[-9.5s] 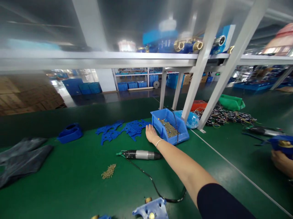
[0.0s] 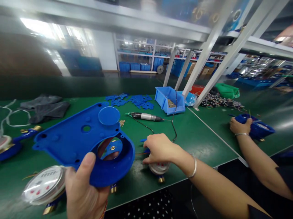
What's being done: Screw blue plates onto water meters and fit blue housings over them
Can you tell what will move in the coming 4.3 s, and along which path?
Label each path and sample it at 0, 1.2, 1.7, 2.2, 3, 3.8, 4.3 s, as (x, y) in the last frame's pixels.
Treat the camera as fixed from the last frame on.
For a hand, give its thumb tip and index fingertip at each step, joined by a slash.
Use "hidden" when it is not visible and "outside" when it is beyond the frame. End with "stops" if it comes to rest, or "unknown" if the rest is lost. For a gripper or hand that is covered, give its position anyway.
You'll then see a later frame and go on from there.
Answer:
blue plastic meter housing: (89, 143) hidden hidden (143, 132) (163, 143) (154, 141) (158, 146)
right hand: (143, 161)/(146, 151) (144, 142)/(141, 144) (144, 137)/(141, 139) (149, 137)/(147, 140) (166, 123)/(153, 129) (168, 119)/(152, 129) (165, 134)/(163, 125)

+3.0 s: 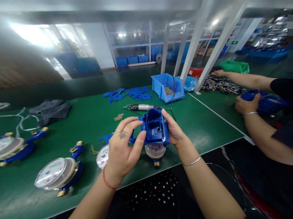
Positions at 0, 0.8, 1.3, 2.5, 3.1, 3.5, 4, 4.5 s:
water meter with white dial and blue plate: (155, 150) (155, 150) (155, 150) (157, 146) (158, 148) (194, 144) (200, 111) (200, 105)
blue plastic meter housing: (155, 128) (148, 128) (153, 133) (154, 130) (155, 136) (192, 136) (196, 107) (196, 103)
left hand: (144, 132)/(144, 122) (149, 118)/(144, 120) (143, 116)/(141, 115) (147, 124)/(140, 122) (147, 128)/(140, 124) (174, 142)/(165, 127) unknown
right hand: (159, 109)/(146, 117) (161, 105)/(147, 118) (157, 120)/(157, 112) (161, 127)/(160, 120) (165, 137)/(168, 129) (202, 139)/(198, 134) (203, 109)/(201, 110) (184, 118)/(187, 110)

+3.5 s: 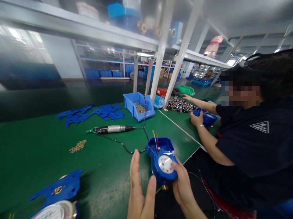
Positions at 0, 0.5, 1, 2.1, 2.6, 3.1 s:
water meter with white dial and blue plate: (166, 164) (168, 127) (167, 124) stops
water meter with white dial and blue plate: (53, 211) (53, 211) outside hidden hidden (106, 187)
blue plastic meter housing: (163, 158) (164, 125) (164, 122) stops
flat blue plastic plate: hidden hidden hidden (114, 117) (118, 116) (133, 124)
right hand: (171, 160)/(168, 153) (170, 126)/(169, 126) (154, 140)/(156, 131) unknown

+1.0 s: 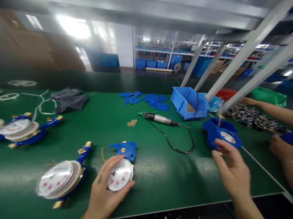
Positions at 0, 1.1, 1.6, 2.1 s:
water meter with white dial and blue plate: (120, 173) hidden hidden (151, 168)
flat blue plastic plate: hidden (158, 107) (161, 107) (173, 120)

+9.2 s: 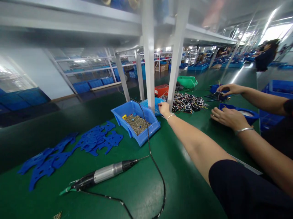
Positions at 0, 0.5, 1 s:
right hand: (157, 103)/(159, 103) (155, 164)/(161, 171) outside

